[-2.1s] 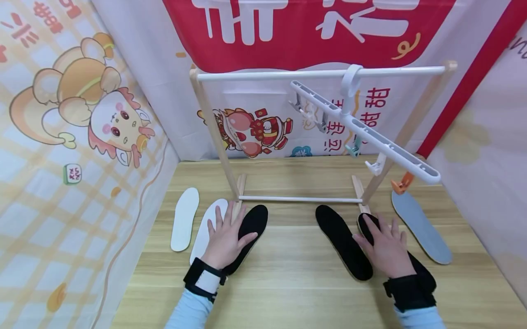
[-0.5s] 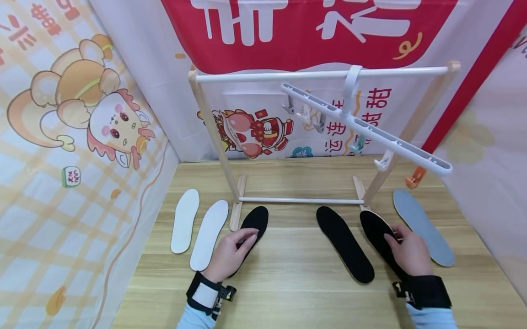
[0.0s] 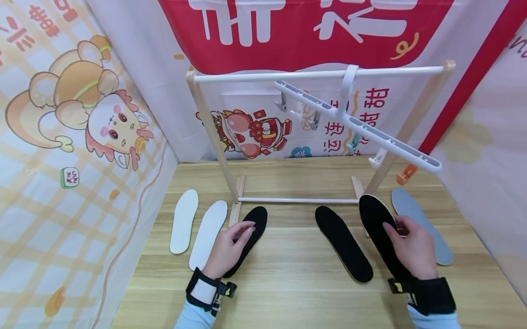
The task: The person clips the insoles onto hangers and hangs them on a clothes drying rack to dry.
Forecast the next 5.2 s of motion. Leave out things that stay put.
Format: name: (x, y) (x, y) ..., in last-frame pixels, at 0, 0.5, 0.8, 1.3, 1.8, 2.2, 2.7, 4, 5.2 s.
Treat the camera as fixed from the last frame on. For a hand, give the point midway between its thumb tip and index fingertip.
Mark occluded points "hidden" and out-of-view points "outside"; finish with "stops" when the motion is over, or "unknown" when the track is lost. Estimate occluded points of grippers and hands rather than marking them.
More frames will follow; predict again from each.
black insole: (388, 240) (371, 235) (359, 233) (349, 229) (348, 227) (340, 218) (334, 211) (303, 205) (276, 201)
pale blue clip hanger: (346, 120) (346, 120) (346, 120) (346, 120) (346, 120) (346, 120) (346, 119) (343, 123) (323, 128)
left hand: (249, 226) (250, 214) (255, 205) (256, 167) (249, 125) (260, 109) (273, 109) (262, 133) (241, 138)
right hand: (383, 222) (367, 218) (358, 216) (349, 213) (346, 210) (337, 203) (331, 198) (298, 191) (273, 186)

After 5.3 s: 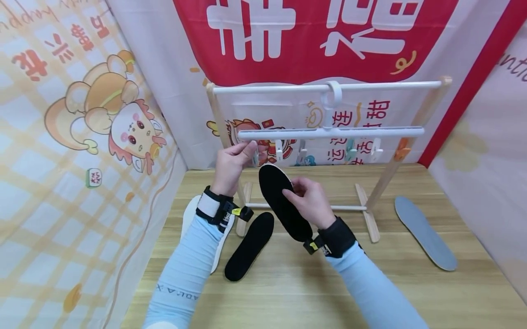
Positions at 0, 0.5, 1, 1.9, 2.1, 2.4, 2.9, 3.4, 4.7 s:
black insole: (285, 202) (276, 200) (269, 199) (268, 198) (265, 197) (264, 192) (261, 179) stops
pale blue clip hanger: (332, 133) (329, 135) (326, 130) (328, 130) (327, 130) (326, 129) (326, 127) (322, 126) (322, 126)
left hand: (253, 142) (252, 143) (252, 145) (253, 146) (254, 147) (255, 148) (252, 145) (253, 145) (244, 222)
right hand: (281, 188) (274, 187) (269, 185) (268, 185) (267, 184) (266, 183) (275, 183) (311, 188) (356, 232)

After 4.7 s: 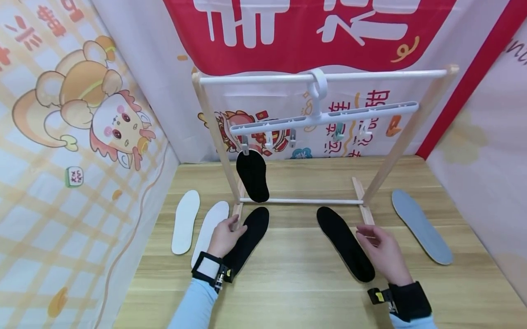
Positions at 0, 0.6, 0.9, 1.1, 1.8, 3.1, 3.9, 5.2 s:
black insole: (248, 239) (250, 238) (250, 241) (251, 246) (253, 236) (256, 226) (260, 217) (263, 202)
left hand: (239, 219) (242, 228) (244, 231) (244, 230) (244, 230) (249, 220) (252, 212) (255, 195)
right hand: (353, 229) (341, 242) (337, 242) (336, 241) (328, 232) (276, 164) (266, 140) (257, 142)

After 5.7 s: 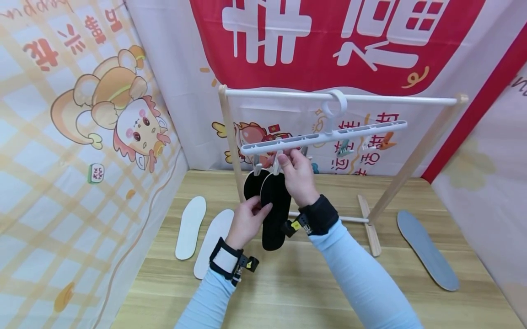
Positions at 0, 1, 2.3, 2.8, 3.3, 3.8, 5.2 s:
black insole: (274, 210) (281, 206) (289, 192) stops
left hand: (267, 204) (271, 199) (269, 204) (258, 218) (246, 228) (240, 237) (256, 237)
right hand: (274, 152) (273, 156) (333, 202) (356, 221) (359, 235) (354, 247) (344, 248)

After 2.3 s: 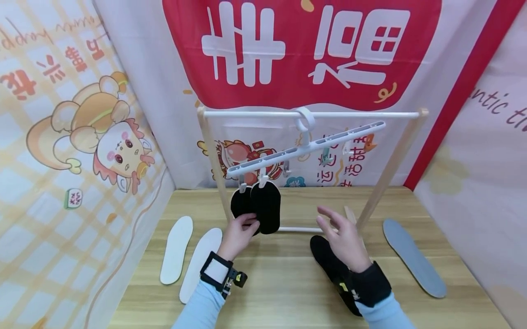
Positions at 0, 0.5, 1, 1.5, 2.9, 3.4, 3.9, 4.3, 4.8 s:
black insole: (335, 272) (335, 272) (335, 272) (335, 272) (332, 269) (340, 258) (335, 241) (335, 232) (332, 230)
left hand: (254, 219) (243, 233) (231, 244) (226, 254) (241, 252) (258, 231) (269, 213) (267, 185) (284, 158)
right hand: (314, 212) (339, 231) (343, 245) (340, 257) (331, 259) (339, 245) (335, 227) (333, 219) (330, 216)

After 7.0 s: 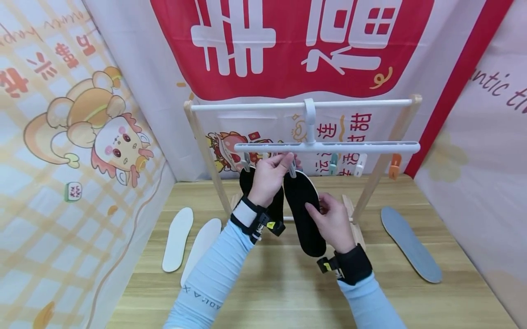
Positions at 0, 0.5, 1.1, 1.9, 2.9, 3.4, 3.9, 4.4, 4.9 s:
black insole: (304, 213) (287, 198) (275, 189) stops
gray insole: (411, 245) (411, 245) (411, 245) (411, 245) (402, 238) (400, 238) (407, 237) (381, 243) (357, 250)
pale blue clip hanger: (312, 147) (300, 145) (288, 138) stops
left hand: (291, 155) (278, 154) (258, 157) (244, 189) (230, 254) (243, 264) (248, 265) (254, 257) (271, 223)
right hand: (304, 202) (290, 193) (295, 198) (356, 213) (400, 235) (401, 233) (410, 234) (385, 240) (360, 245)

